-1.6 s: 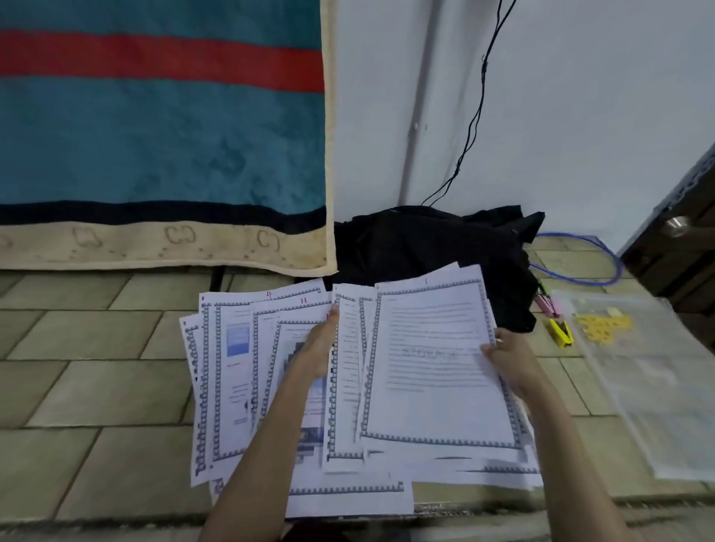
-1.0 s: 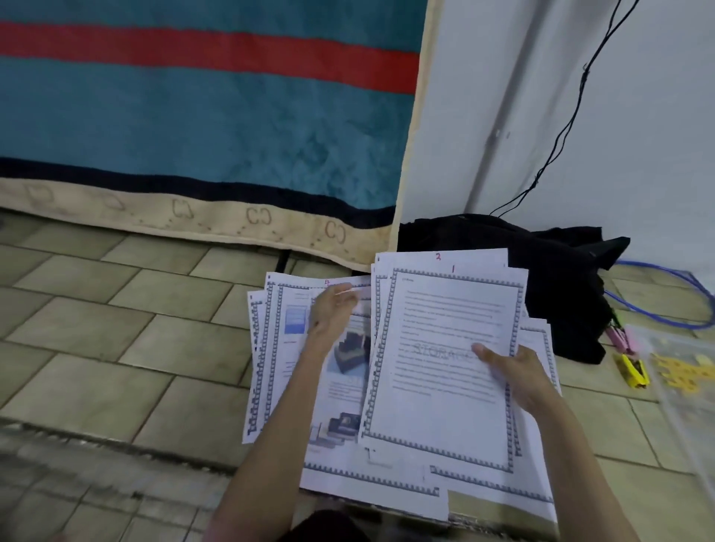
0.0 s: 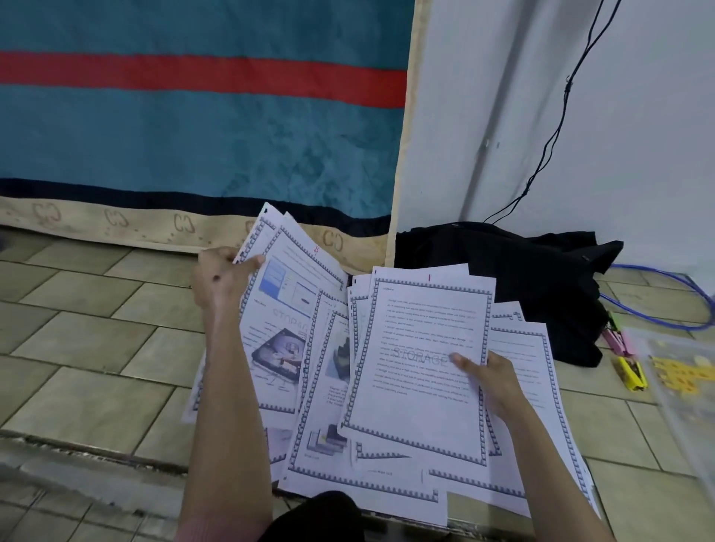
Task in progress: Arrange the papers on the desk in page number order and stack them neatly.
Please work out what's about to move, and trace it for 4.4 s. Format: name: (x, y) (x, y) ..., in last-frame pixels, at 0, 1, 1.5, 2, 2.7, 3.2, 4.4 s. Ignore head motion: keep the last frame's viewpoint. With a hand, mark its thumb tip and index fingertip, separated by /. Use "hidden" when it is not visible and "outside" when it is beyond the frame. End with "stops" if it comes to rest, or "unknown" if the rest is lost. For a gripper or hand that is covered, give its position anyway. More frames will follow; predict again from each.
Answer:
stack of printed pages topped by page 1: (419, 363) (414, 365) (375, 355) (438, 335) (353, 367) (389, 336) (514, 336)
printed page with hard disk picture: (279, 318) (283, 341) (224, 309) (273, 318) (298, 347) hidden hidden
left hand: (261, 256)/(252, 262) (238, 302)/(231, 307) (198, 231)/(195, 227) (232, 272)/(231, 270) (291, 302)/(302, 327) (351, 304)/(355, 293) (383, 335)/(362, 334)
right hand: (450, 356)/(456, 346) (444, 355)/(446, 344) (413, 343)/(413, 333) (471, 339)/(470, 335) (393, 351)/(394, 351) (433, 338)/(439, 327) (535, 347)/(533, 353)

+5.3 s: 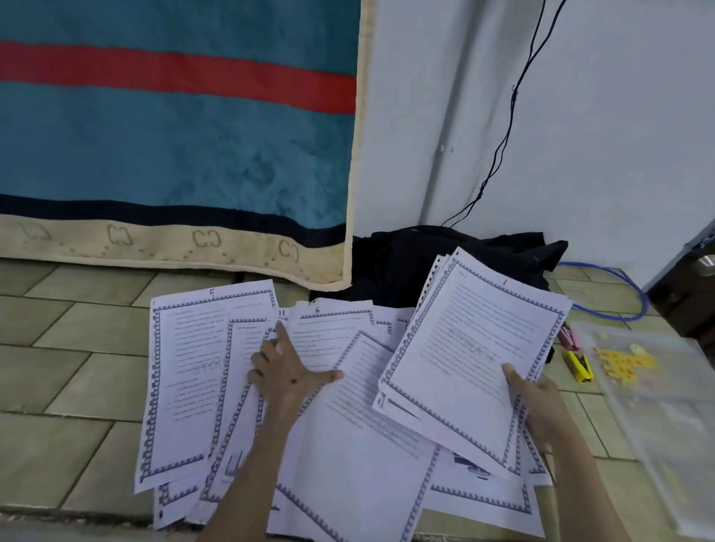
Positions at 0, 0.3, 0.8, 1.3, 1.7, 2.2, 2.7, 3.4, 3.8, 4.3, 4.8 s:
stack of printed pages topped by page 1: (475, 355) (484, 358) (480, 358) (429, 375) (433, 376) (434, 375) (442, 370) (468, 349) (366, 383) (422, 308) (425, 324)
text page numbered 5: (199, 380) (199, 380) (199, 380) (199, 380) (199, 380) (248, 354) (246, 273) (324, 388) (322, 357) hidden hidden
text page numbered 6: (330, 358) (347, 358) (334, 438) stops
text page numbered 7: (363, 441) (411, 482) stops
left hand: (347, 370)/(274, 322) (391, 368)/(330, 321) (361, 359)/(308, 329) (337, 339)/(293, 325) (327, 346)/(297, 330) (225, 326)/(223, 339) (199, 186)/(200, 172) (294, 331)/(295, 335) (341, 358)/(340, 341) (383, 302)/(381, 279) (389, 302)/(380, 282)
right hand: (503, 361)/(499, 364) (512, 362)/(509, 364) (510, 361)/(512, 359) (460, 376)/(459, 367) (471, 373)/(469, 363) (462, 374)/(463, 363) (478, 371)/(471, 367) (492, 364)/(482, 363) (398, 383)/(398, 366) (453, 323)/(464, 301) (468, 320)/(471, 300)

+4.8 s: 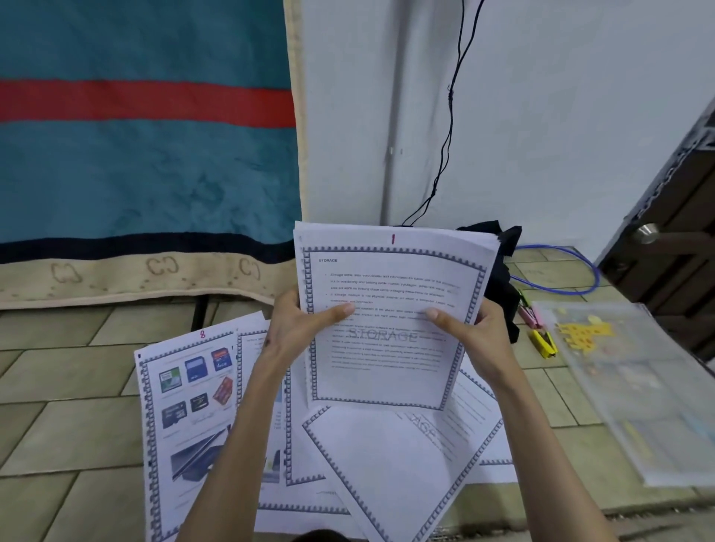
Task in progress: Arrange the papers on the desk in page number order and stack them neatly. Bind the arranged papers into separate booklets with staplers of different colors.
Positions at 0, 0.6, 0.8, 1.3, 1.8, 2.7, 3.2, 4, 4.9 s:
stack of printed pages topped by page 1: (389, 324) (386, 333) (387, 334) (386, 336) (384, 337) (381, 331) (379, 329) (398, 339) (426, 365)
left hand: (352, 307)/(341, 288) (355, 329)/(337, 311) (352, 321)/(335, 306) (343, 258)/(341, 268) (309, 242)/(334, 236) (349, 371)/(333, 347) (351, 390)/(332, 370) (371, 321)/(362, 310) (410, 320)/(401, 317)
right hand: (427, 314)/(429, 295) (422, 330)/(423, 315) (447, 324)/(442, 301) (448, 272)/(443, 260) (451, 282)/(439, 271) (406, 375)/(409, 348) (402, 383)/(411, 354) (428, 382)/(432, 363) (479, 410)/(478, 408)

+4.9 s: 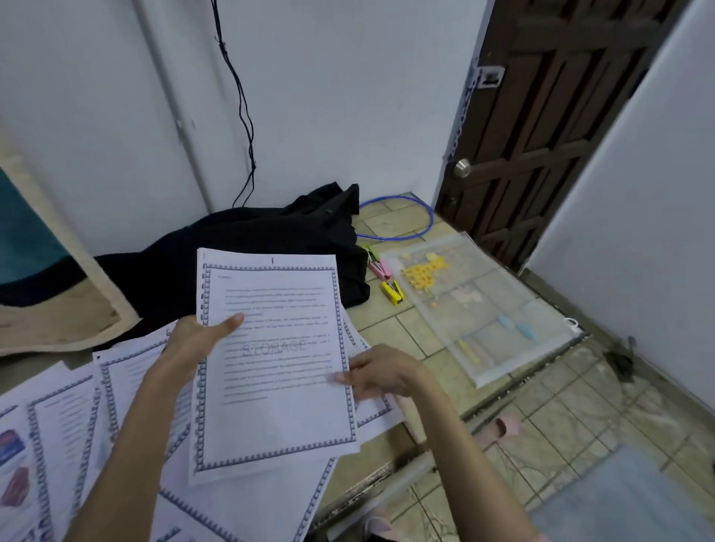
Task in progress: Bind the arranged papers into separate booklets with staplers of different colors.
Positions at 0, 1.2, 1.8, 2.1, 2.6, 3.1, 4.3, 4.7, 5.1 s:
stack of printed pages topped by page 1: (275, 358) (281, 373) (279, 372) (279, 369) (268, 373) (271, 386) (294, 397) (289, 397) (288, 395)
yellow stapler: (391, 291) (246, 248) (231, 246) (225, 246) (222, 259) (225, 278) (259, 267) (379, 282) (377, 294)
left hand: (246, 316)/(240, 314) (250, 325)/(249, 314) (252, 321)/(248, 314) (251, 319)/(248, 314) (245, 323)/(240, 320) (227, 320)/(240, 322) (260, 322)/(265, 318) (256, 323)/(260, 319) (253, 320)/(253, 319)
right hand: (331, 384)/(337, 378) (230, 269)/(214, 250) (220, 264)/(213, 252) (219, 265)/(205, 246) (215, 279)/(199, 260) (219, 295)/(211, 286) (253, 281)/(239, 262) (372, 286)/(384, 276) (370, 301)/(383, 286)

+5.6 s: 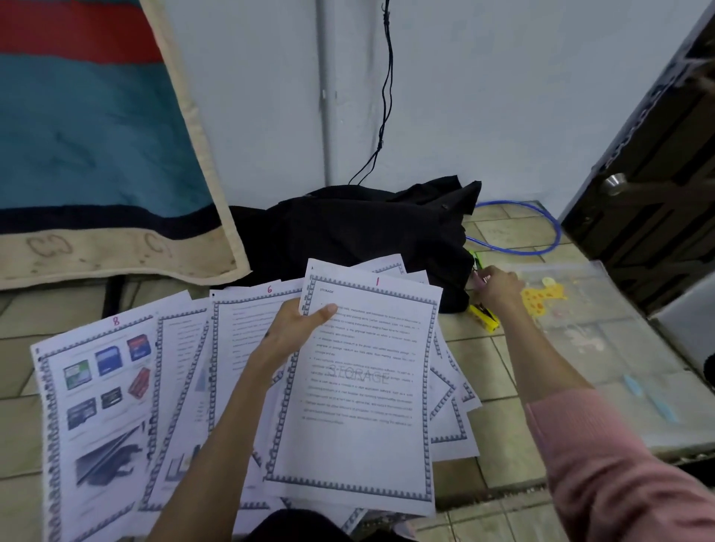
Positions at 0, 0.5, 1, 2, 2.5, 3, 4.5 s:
stack of printed pages topped by page 1: (357, 386) (346, 381) (329, 385) (323, 383) (320, 386) (324, 388) (317, 333)
pink stapler: (478, 282) (483, 240) (289, 262) (280, 268) (275, 267) (281, 261) (484, 300)
left hand: (338, 304)/(339, 301) (316, 303)/(318, 299) (304, 309)/(304, 310) (296, 310)/(297, 303) (297, 310)/(298, 308) (298, 312)/(298, 311) (289, 338)/(287, 321)
right hand: (474, 274)/(481, 278) (482, 230)/(480, 232) (284, 288)/(277, 252) (275, 288)/(259, 271) (264, 283)/(260, 277) (270, 276)/(261, 262) (368, 329)/(361, 319)

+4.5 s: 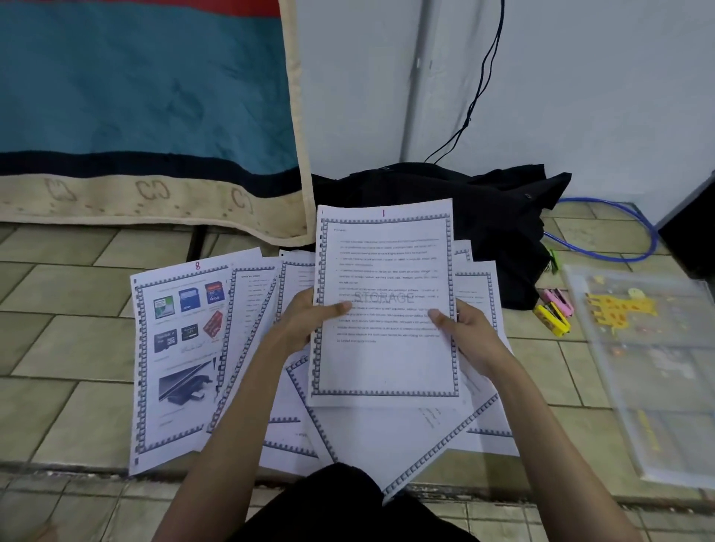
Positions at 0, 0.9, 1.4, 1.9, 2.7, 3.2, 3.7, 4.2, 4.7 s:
stack of printed pages topped by page 1: (384, 304) (511, 296) (714, 392) (681, 380) (665, 375) stops
text page numbered 6: (296, 302) (296, 302) (296, 302) (296, 302) (296, 302) (313, 324) (299, 324) (275, 337) (354, 292)
text page numbered 7: (391, 430) (391, 430) (391, 430) (391, 430) (391, 430) (374, 377) (383, 355) (408, 356) (405, 429)
left hand: (352, 306)/(350, 289) (452, 290)/(438, 251) (633, 385)/(629, 357) (624, 385)/(605, 353) (347, 316)/(333, 290) (287, 295)/(257, 280) (271, 282)/(261, 271) (237, 293)/(230, 286) (314, 241)/(314, 230)
right hand: (431, 310)/(423, 299) (566, 299)/(583, 277) outside (680, 366)/(706, 357) (379, 345)/(397, 310) (374, 340)/(388, 304) (367, 331)/(366, 301) (371, 331)/(391, 298) (463, 275)/(422, 303)

